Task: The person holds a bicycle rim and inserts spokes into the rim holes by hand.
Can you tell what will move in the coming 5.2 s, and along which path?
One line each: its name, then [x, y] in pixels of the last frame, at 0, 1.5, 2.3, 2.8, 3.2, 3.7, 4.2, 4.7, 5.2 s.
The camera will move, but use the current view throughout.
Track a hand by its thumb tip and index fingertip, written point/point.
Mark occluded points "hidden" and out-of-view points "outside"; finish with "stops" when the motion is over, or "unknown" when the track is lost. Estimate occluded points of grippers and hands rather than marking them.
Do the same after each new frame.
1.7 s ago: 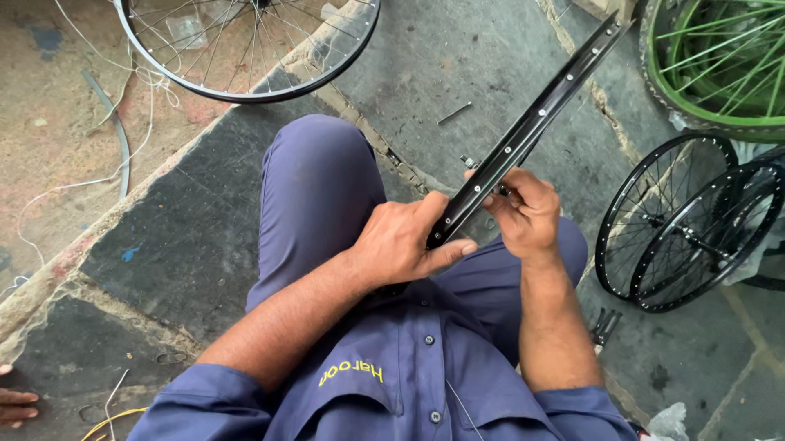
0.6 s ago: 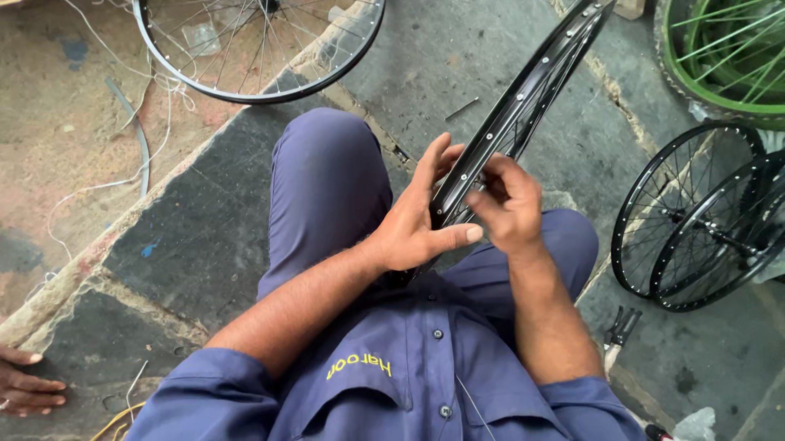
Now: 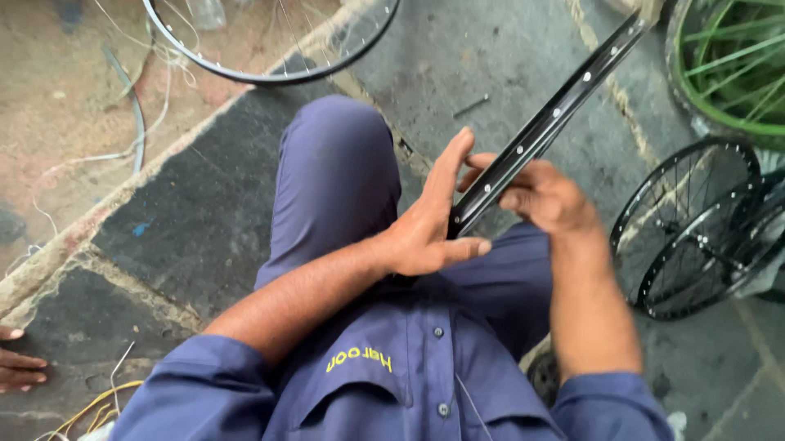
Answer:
left hand: [480, 251]/[460, 139] [485, 249]/[455, 139] [481, 213]/[508, 139] [481, 246]/[477, 151] [488, 266]/[468, 145] [489, 258]/[454, 135] [494, 253]/[464, 132] [495, 268]/[468, 140] [494, 266]/[462, 143]
right hand: [505, 204]/[487, 172] [480, 191]/[489, 178] [474, 211]/[469, 200] [494, 178]/[489, 169] [475, 212]/[497, 201] [470, 196]/[464, 173] [479, 195]/[495, 180] [485, 184]/[505, 173] [476, 214]/[470, 178]

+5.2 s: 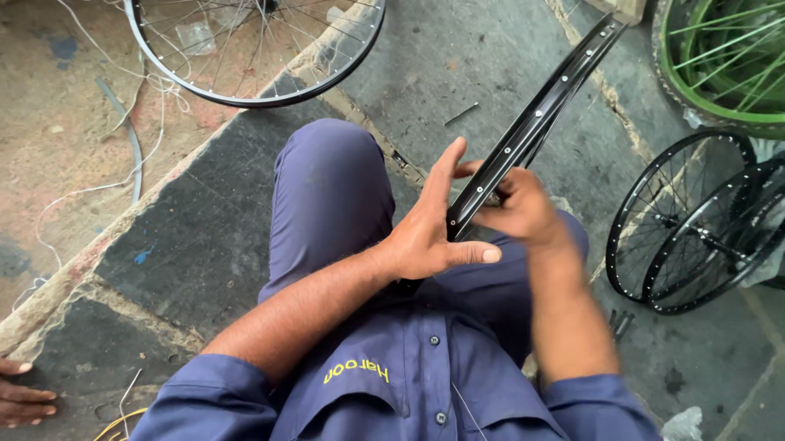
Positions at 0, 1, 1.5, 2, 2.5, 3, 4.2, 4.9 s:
small round metal spoke key: hidden hidden hidden hidden [505, 190] [483, 194] hidden hidden
left hand: [490, 264]/[452, 145] [489, 260]/[454, 142] [487, 258]/[451, 141] [488, 250]/[456, 137] [470, 231]/[487, 152] [484, 248]/[455, 143] [485, 260]/[443, 142] [485, 268]/[448, 145]
right hand: [470, 214]/[462, 179] [477, 197]/[476, 172] [487, 183]/[478, 168] [469, 183]/[487, 179] [510, 202]/[514, 190] [489, 209]/[489, 180] [485, 207]/[467, 178] [498, 204]/[480, 171]

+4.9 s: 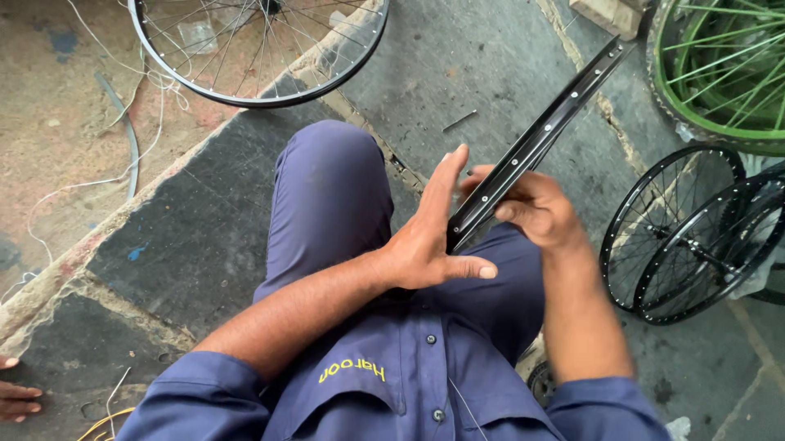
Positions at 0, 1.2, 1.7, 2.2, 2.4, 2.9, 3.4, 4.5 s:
left hand: [488, 277]/[454, 154] [487, 266]/[452, 157] [489, 263]/[452, 149] [490, 211]/[503, 136] [474, 242]/[481, 160] [485, 264]/[463, 155] [489, 271]/[458, 150] [484, 278]/[448, 153]
right hand: [501, 214]/[485, 180] [488, 216]/[469, 191] [475, 202]/[492, 183] [486, 227]/[487, 211] [491, 204]/[505, 192] [476, 168]/[495, 194] [464, 184]/[484, 171] [483, 199]/[498, 187]

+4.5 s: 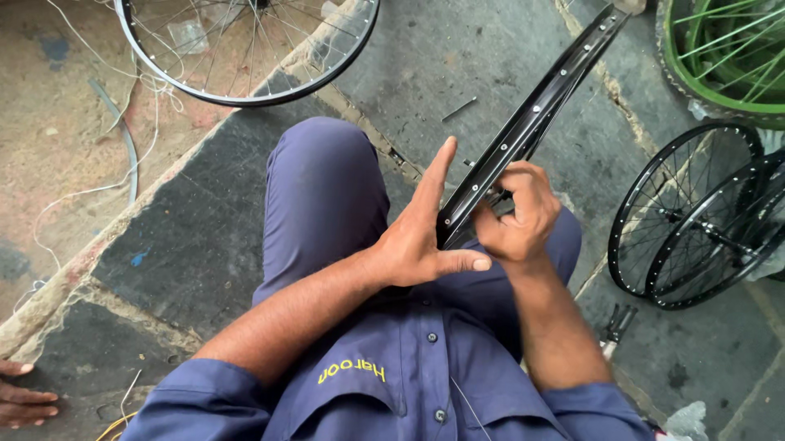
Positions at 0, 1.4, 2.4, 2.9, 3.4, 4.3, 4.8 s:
left hand: [482, 271]/[441, 144] [482, 268]/[443, 151] [465, 245]/[474, 164] [481, 259]/[449, 149] [486, 270]/[451, 150] [484, 270]/[448, 156] [486, 269]/[448, 148]
right hand: [480, 189]/[495, 177] [489, 186]/[480, 165] [491, 212]/[499, 199] [471, 187]/[480, 173] [497, 208]/[475, 174] [452, 192]/[463, 176] [473, 206]/[479, 180]

